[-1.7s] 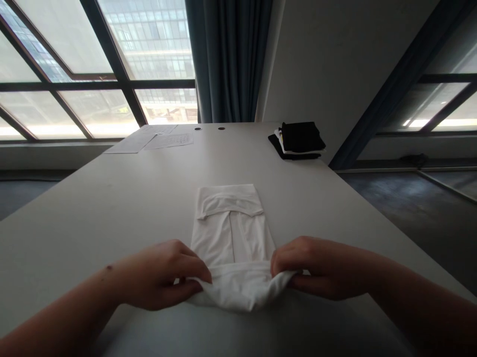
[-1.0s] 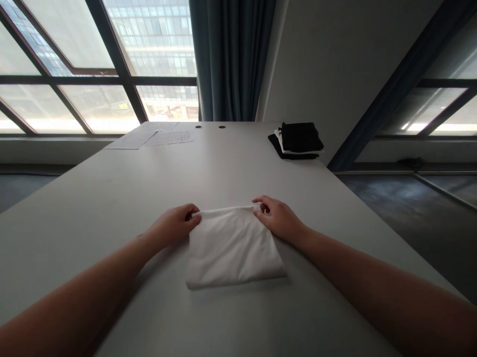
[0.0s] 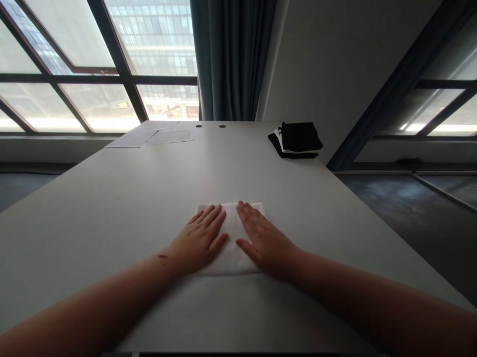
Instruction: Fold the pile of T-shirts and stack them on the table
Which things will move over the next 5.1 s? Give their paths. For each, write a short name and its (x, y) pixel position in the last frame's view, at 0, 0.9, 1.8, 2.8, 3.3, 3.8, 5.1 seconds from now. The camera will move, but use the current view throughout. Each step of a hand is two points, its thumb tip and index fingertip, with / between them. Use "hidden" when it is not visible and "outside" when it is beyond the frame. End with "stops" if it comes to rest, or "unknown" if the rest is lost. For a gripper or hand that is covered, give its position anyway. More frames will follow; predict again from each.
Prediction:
white T-shirt: (232, 239) (242, 232) (242, 230) (237, 260) (242, 258) (248, 238) (292, 153)
left hand: (224, 232)/(226, 212) (244, 224)/(246, 204) (230, 215)/(231, 201) (236, 223)/(234, 223) (232, 215)/(229, 222) (233, 197)/(230, 201) (225, 196)/(221, 203)
right hand: (238, 238)/(236, 209) (256, 213)/(253, 198) (261, 208)/(261, 203) (261, 235)/(246, 228) (260, 229)/(250, 223) (263, 215)/(257, 212) (289, 141)/(277, 131)

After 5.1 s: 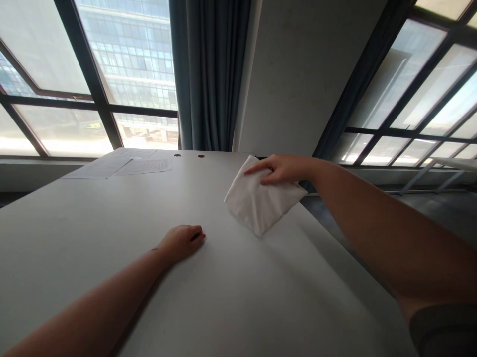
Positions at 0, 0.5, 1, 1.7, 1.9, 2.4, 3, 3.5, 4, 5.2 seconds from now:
white T-shirt: (262, 196) (268, 176) (270, 165) stops
left hand: (202, 235)/(197, 242) (203, 234)/(199, 241) (203, 233)/(198, 240) (199, 231)/(196, 237) (192, 227)/(190, 231) (185, 239)/(184, 238) (191, 243)/(195, 232) (194, 247)/(198, 232) (208, 255)/(212, 232) (200, 255)/(192, 234)

